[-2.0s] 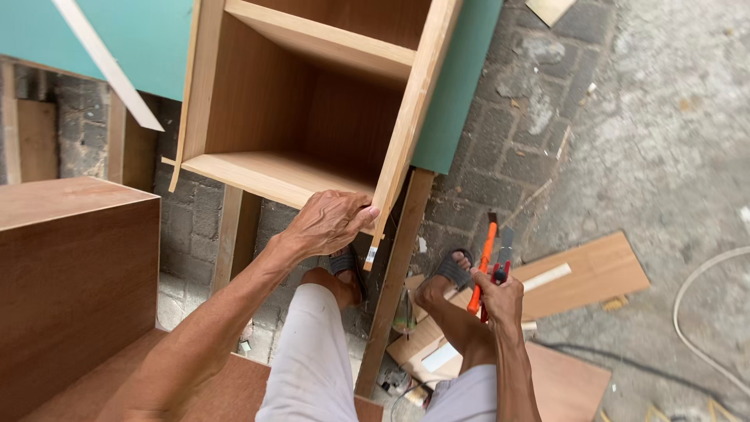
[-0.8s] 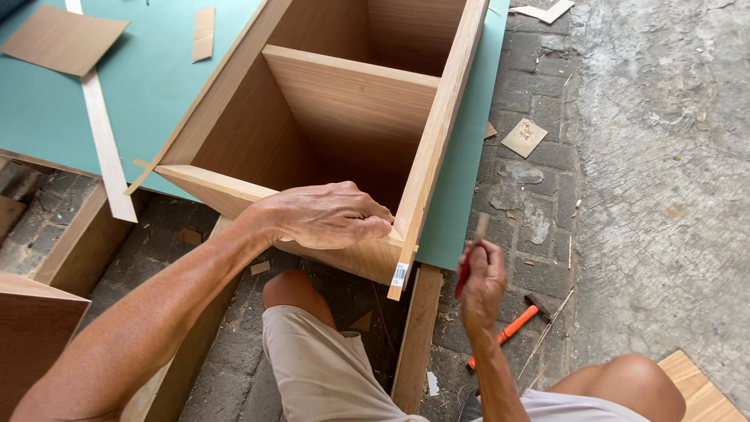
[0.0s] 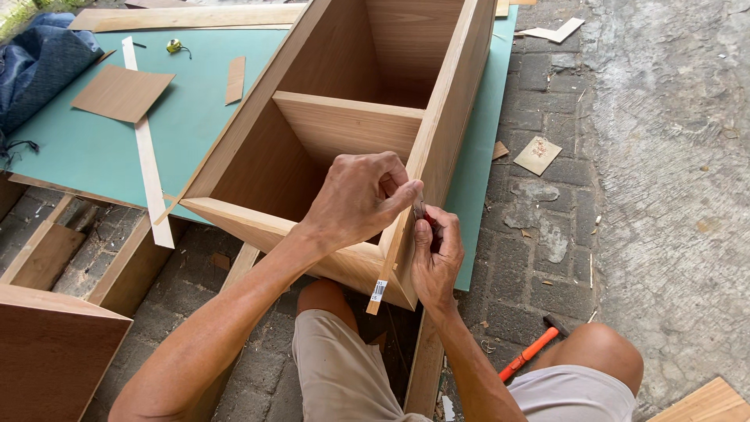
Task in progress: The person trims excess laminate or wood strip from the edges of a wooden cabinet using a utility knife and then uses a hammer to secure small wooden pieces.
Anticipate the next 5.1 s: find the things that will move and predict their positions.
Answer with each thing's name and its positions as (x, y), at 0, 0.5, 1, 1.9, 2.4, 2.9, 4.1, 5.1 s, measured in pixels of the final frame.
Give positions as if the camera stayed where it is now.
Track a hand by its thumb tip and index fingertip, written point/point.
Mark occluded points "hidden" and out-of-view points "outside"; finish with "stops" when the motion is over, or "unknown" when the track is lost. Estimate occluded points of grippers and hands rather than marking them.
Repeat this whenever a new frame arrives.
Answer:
red utility knife: (427, 223) (427, 233) (427, 240) (419, 262) (426, 270) (418, 238) (419, 250) (410, 272)
left hand: (417, 191)/(403, 193) (414, 196)/(403, 202) (415, 201)/(404, 207) (410, 233)/(395, 241) (377, 266)/(364, 278) (357, 324)/(347, 337) (386, 326)/(379, 312) (381, 327)/(382, 322)
right hand: (423, 223)/(425, 211) (423, 230)/(422, 220) (422, 238)/(421, 227) (415, 262)/(413, 251) (426, 272)/(426, 259) (421, 247)/(419, 232) (421, 262)/(419, 247) (413, 283)/(413, 269)

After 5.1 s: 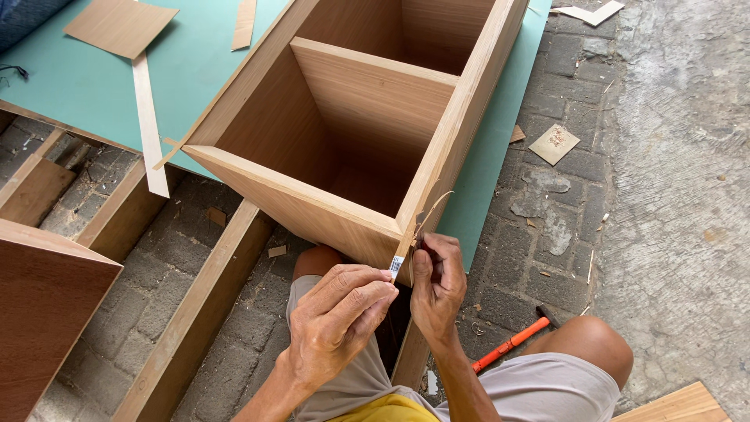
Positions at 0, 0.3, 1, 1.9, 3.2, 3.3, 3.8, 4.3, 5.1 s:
red utility knife: (420, 243) (426, 229) (424, 229) (424, 223) (415, 251) (414, 253) (421, 242) (447, 224) (463, 292)
left hand: (390, 294)/(393, 289) (389, 296)/(393, 290) (386, 296)/(390, 289) (389, 293)/(393, 287) (388, 296)/(391, 287) (388, 296)/(391, 287) (380, 298)/(385, 288) (357, 268)/(352, 253) (339, 260)/(337, 250)
right hand: (422, 254)/(423, 239) (431, 240)/(430, 225) (426, 241)/(425, 229) (428, 237)/(426, 226) (416, 266)/(415, 253) (414, 271)/(414, 255) (422, 257)/(424, 243) (443, 229)/(445, 219) (419, 308)/(463, 289)

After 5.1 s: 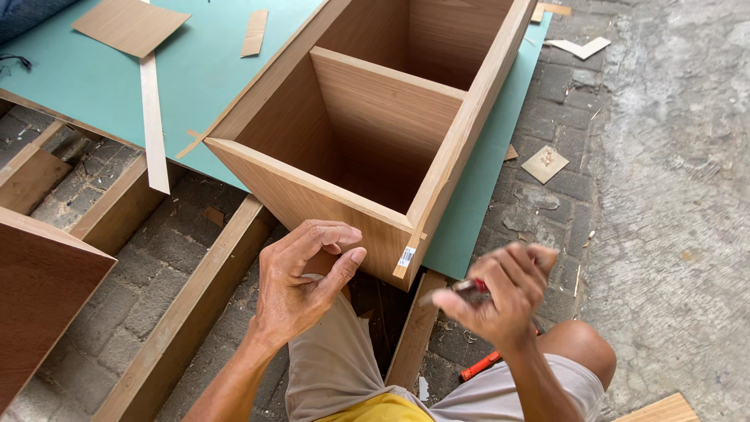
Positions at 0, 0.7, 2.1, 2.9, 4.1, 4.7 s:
red utility knife: (471, 287) (433, 378) (439, 323) (521, 313) (510, 241) (502, 248)
left hand: (361, 250)/(359, 241) (425, 257)/(422, 252) (435, 334)/(419, 306) (365, 291)/(377, 318) (409, 260)/(396, 283) (409, 259)/(397, 283)
right hand: (431, 300)/(470, 285) (434, 359)/(431, 381) (436, 336)/(446, 300) (518, 317)/(509, 308) (476, 240)/(471, 246) (474, 242)/(458, 246)

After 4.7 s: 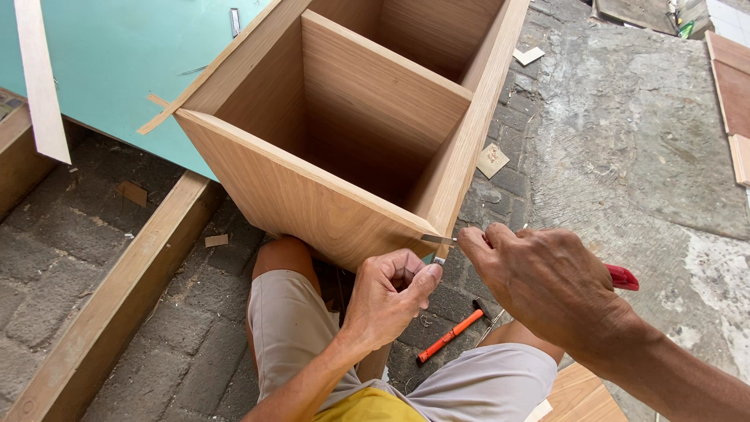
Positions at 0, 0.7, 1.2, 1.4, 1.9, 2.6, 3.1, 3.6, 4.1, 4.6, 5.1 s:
orange-handled hammer: (456, 331) (456, 331) (456, 331) (456, 331) (456, 331) (456, 331) (459, 333) (525, 308) (646, 310) (522, 262) (497, 259)
red utility knife: (533, 259) (516, 263) (519, 268) (514, 267) (471, 256) (439, 348) (451, 378) (420, 336) (455, 331) (500, 300) (500, 279)
wood edging strip end with barcode sticker: (438, 260) (439, 270) (451, 251) (456, 242) (450, 242) hidden hidden hidden hidden hidden hidden
left hand: (439, 266)/(425, 291) (413, 271)/(417, 269) (447, 254)/(449, 258) (470, 230)/(458, 232) (448, 233)/(449, 237) (450, 382)/(446, 323) (447, 395)/(448, 378) (438, 340)/(433, 340) (486, 331)/(459, 313) (523, 313)/(503, 311) (519, 285)/(492, 285)
right hand: (502, 251)/(488, 255) (481, 261)/(482, 255) (478, 254)/(476, 257) (476, 258)/(475, 257) (468, 258)/(466, 256) (434, 337)/(439, 324) (446, 330)/(461, 343) (515, 296)/(517, 301) (599, 276)/(584, 277) (497, 240)/(486, 241) (477, 249)/(470, 238)

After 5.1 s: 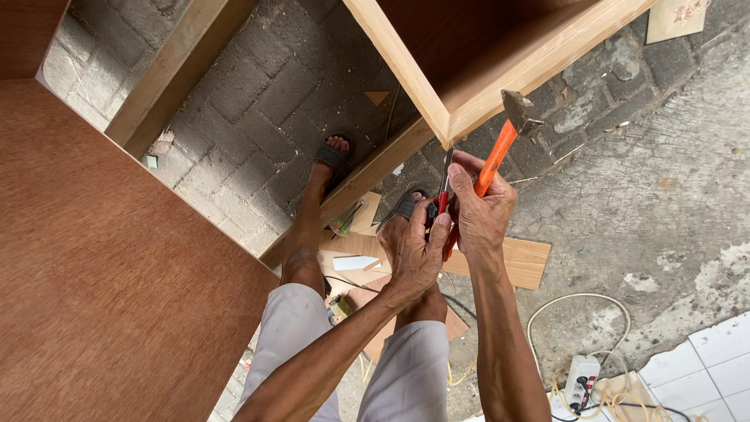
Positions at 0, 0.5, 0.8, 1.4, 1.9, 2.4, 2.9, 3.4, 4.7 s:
orange-handled hammer: (489, 171) (502, 185) (487, 226) (521, 187) stops
red utility knife: (441, 202) (439, 201) (396, 235) (458, 242) (453, 206) (449, 197) (447, 195) stops
left hand: (442, 215)/(438, 199) (435, 216)/(438, 197) (396, 253)/(398, 242) (436, 266)/(456, 243) (452, 143)/(457, 97) (453, 150)/(451, 113) (449, 149)/(453, 113) (447, 147)/(450, 118) (446, 146)/(456, 111)
right hand: (450, 170)/(456, 158) (482, 178)/(477, 177) (480, 232)/(479, 229) (448, 248)/(443, 232) (439, 216)/(448, 209) (435, 206)/(445, 210) (431, 206)/(444, 209) stops

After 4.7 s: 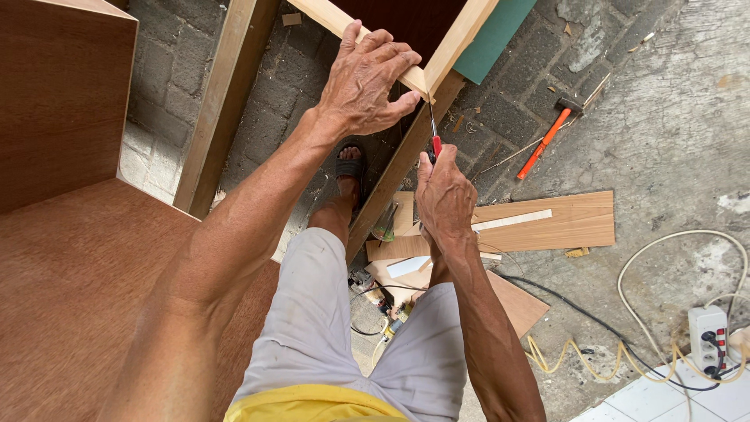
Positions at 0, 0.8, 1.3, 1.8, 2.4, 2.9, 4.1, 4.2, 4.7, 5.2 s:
red utility knife: (435, 144) (435, 145) (436, 144) (436, 142) (436, 143) (436, 142) (435, 131) stops
left hand: (417, 94)/(417, 60) (413, 95)/(419, 56) (417, 94)/(415, 55) (418, 93)/(414, 54) (419, 92)/(416, 55) (421, 93)/(415, 57) (438, 130)/(437, 142) stops
right hand: (425, 156)/(439, 160) (423, 156)/(438, 163) (425, 155)/(437, 153) (424, 154)/(438, 158) (424, 154)/(439, 161) (423, 154)/(440, 160) (421, 164)/(438, 157) (419, 163)/(438, 157) (423, 172)/(438, 163) (421, 171)/(437, 164)

